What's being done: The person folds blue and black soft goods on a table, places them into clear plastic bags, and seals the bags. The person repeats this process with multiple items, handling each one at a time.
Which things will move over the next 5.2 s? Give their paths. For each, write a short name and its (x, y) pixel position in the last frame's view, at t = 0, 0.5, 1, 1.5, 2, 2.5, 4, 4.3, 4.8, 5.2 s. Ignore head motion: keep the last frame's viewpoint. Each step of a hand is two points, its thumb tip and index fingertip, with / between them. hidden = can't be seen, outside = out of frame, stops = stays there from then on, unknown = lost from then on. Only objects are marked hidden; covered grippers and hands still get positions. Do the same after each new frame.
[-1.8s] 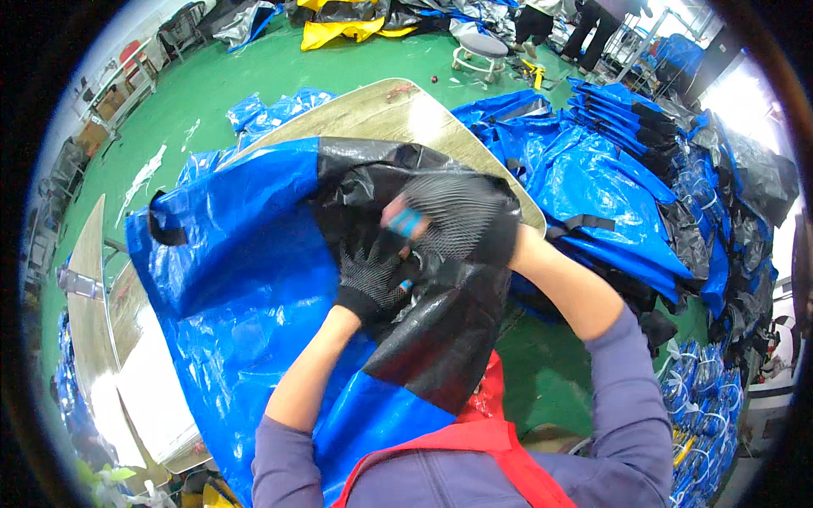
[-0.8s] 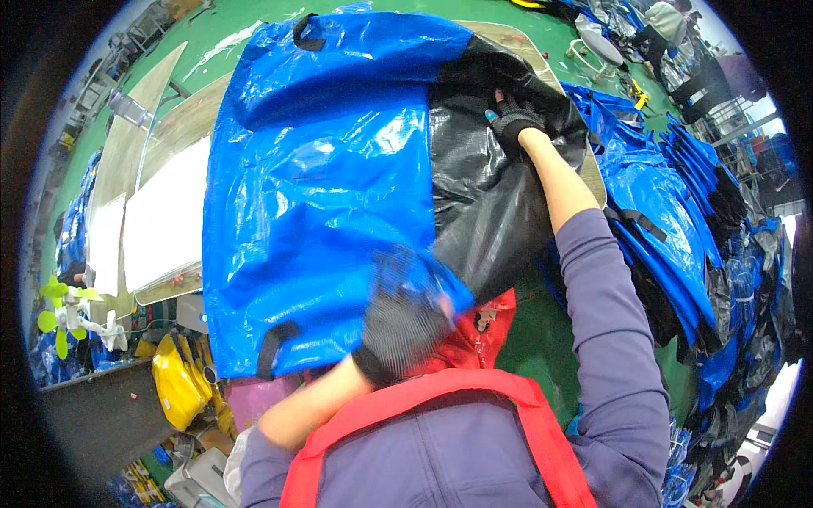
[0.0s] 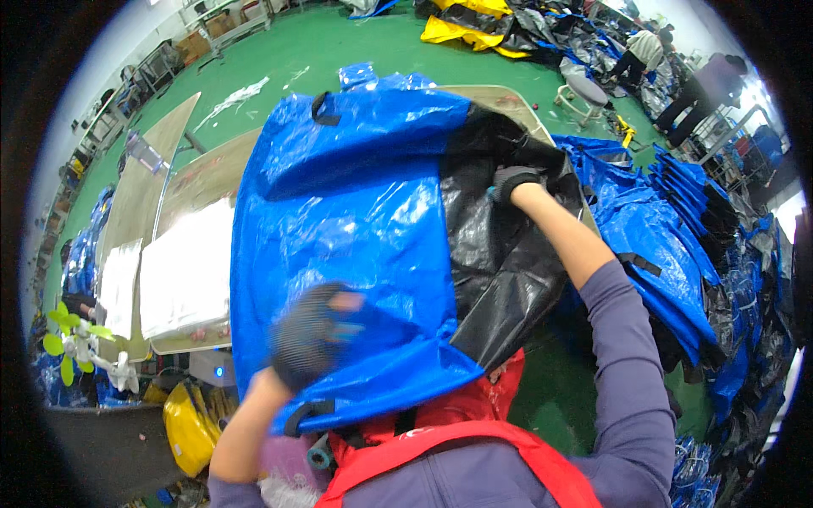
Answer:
blue and black tarp bag: (394, 248) (409, 241) (391, 231) (396, 226) (401, 259) (404, 268) (406, 243) (420, 236) (436, 230) (445, 238)
left hand: (355, 333)/(358, 305) (325, 161)/(304, 145) (251, 140)/(245, 138) (436, 209)/(440, 172) (206, 207)/(203, 190) (331, 210)/(330, 176) (241, 293)/(222, 281) (320, 258)/(317, 225) (395, 229)/(403, 196) (430, 272)/(452, 261)
right hand: (484, 191)/(494, 175) (471, 165)/(481, 139) (478, 161)/(473, 146) (452, 118)/(453, 111) (471, 230)/(448, 212) (474, 191)/(473, 162) (519, 248)/(522, 242) (514, 234)/(520, 232) (480, 272)/(474, 242) (513, 272)/(518, 261)

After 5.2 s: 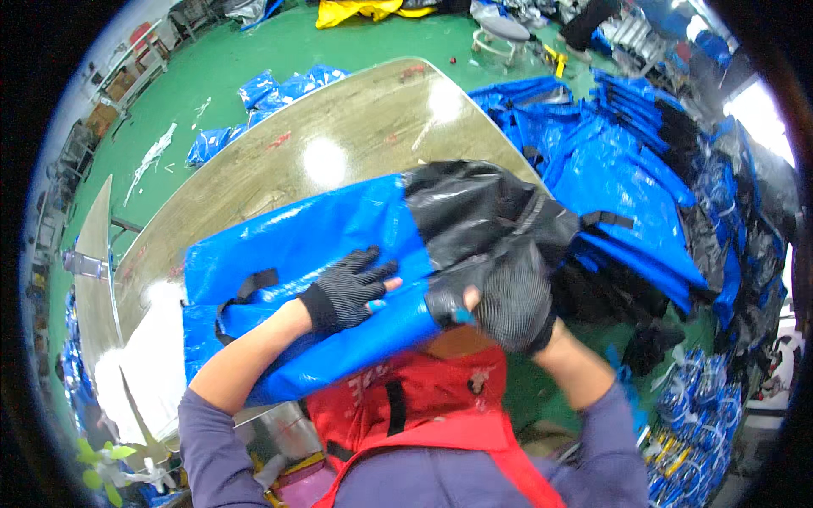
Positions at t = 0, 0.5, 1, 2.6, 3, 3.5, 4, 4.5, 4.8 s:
blue and black tarp bag: (375, 273) (356, 281) (354, 263) (322, 271) (329, 265) (308, 269) (316, 274) (310, 271) (309, 269)
left hand: (375, 306)/(394, 285) (234, 336)/(252, 335) (223, 330)/(213, 327) (425, 218)/(423, 196) (307, 276)/(311, 241) (314, 273)/(316, 242) (229, 304)/(195, 298) (187, 312)/(202, 305) (180, 305)/(194, 292)
right hand: (458, 299)/(460, 282) (409, 195)/(418, 187) (419, 176)/(437, 172) (398, 255)/(388, 207) (360, 306)/(350, 242) (358, 222)/(382, 177) (302, 267)/(307, 216) (277, 273)/(279, 235) (291, 287)/(285, 257)

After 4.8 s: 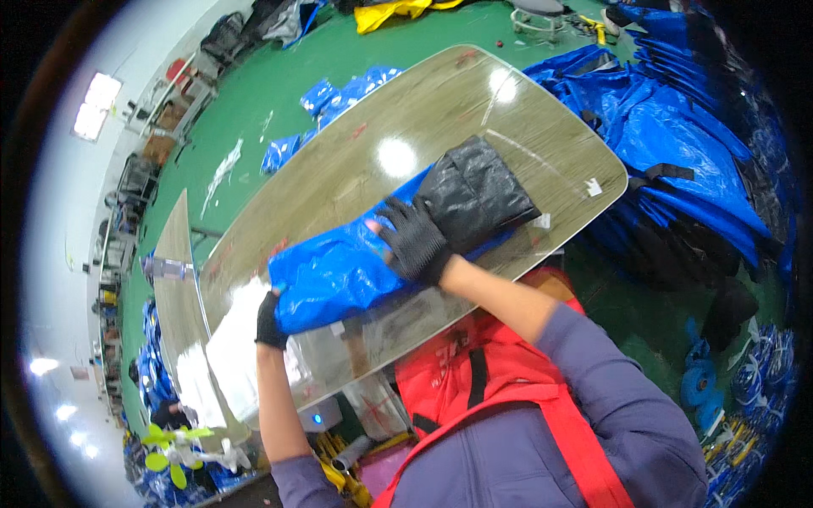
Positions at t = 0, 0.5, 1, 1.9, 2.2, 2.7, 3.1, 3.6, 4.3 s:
blue and black tarp bag: (400, 241) (447, 202) (461, 198) (506, 245) (513, 210) (527, 261) (508, 251) (454, 321) (455, 342)
clear plastic bag: (387, 328) (387, 328) (387, 328) (387, 328) (387, 328) (405, 265) (392, 264) (357, 263) (384, 240)
left hand: (274, 283)/(287, 273) (491, 214)/(492, 171) (500, 236)/(522, 205) (465, 176)/(485, 172) (487, 242)/(449, 226) (415, 271)/(394, 246) (402, 275)/(397, 270) (396, 288)/(393, 279) (414, 321)/(401, 296)
right hand: (385, 257)/(377, 230) (414, 265)/(412, 236) (451, 275)/(441, 250) (556, 264)/(566, 221) (561, 241)/(563, 218) (575, 249)/(565, 237) (548, 218)/(539, 207) (500, 319)/(484, 281) (486, 265)/(487, 270)

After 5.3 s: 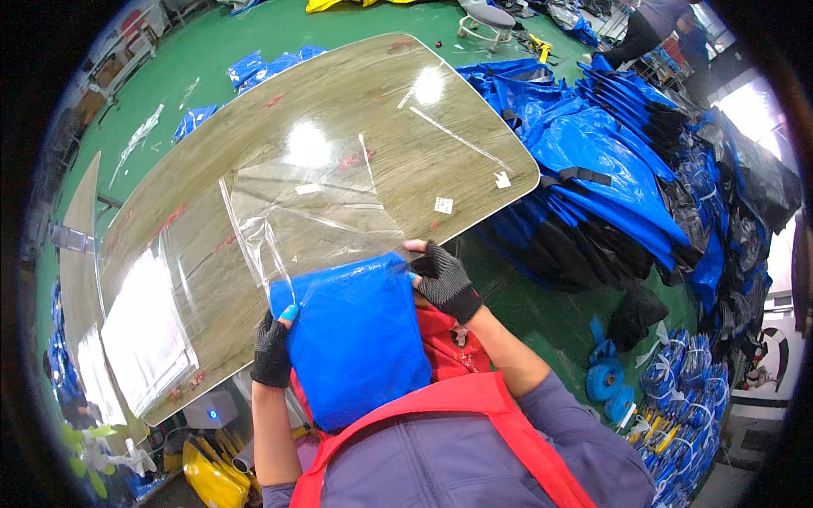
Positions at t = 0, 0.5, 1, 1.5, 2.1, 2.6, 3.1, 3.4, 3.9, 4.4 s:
blue and black tarp bag: (353, 340) (350, 339) (346, 340) (355, 327) (367, 306) (367, 303) (353, 311) (356, 315) stops
clear plastic bag: (318, 218) (303, 243) (303, 242) (322, 211) (347, 209) (325, 212) (310, 211) (335, 227) (329, 237) (328, 268)
left hand: (290, 308)/(296, 297) (291, 317)/(290, 301) (286, 314)/(277, 292) (301, 320)/(292, 292) (298, 295)/(300, 283) (306, 298)/(306, 284) (305, 300)/(299, 281) (311, 301)/(301, 281) (316, 309)/(302, 286) (320, 318)/(298, 289)
right hand: (406, 275)/(409, 251) (396, 254)/(372, 260) (369, 259)/(371, 268) (403, 256)/(413, 247) (404, 311)/(394, 291) (418, 361)/(409, 325) (413, 370)/(383, 331) (398, 360)/(384, 322) (416, 364)/(413, 325) (398, 348)/(381, 308)

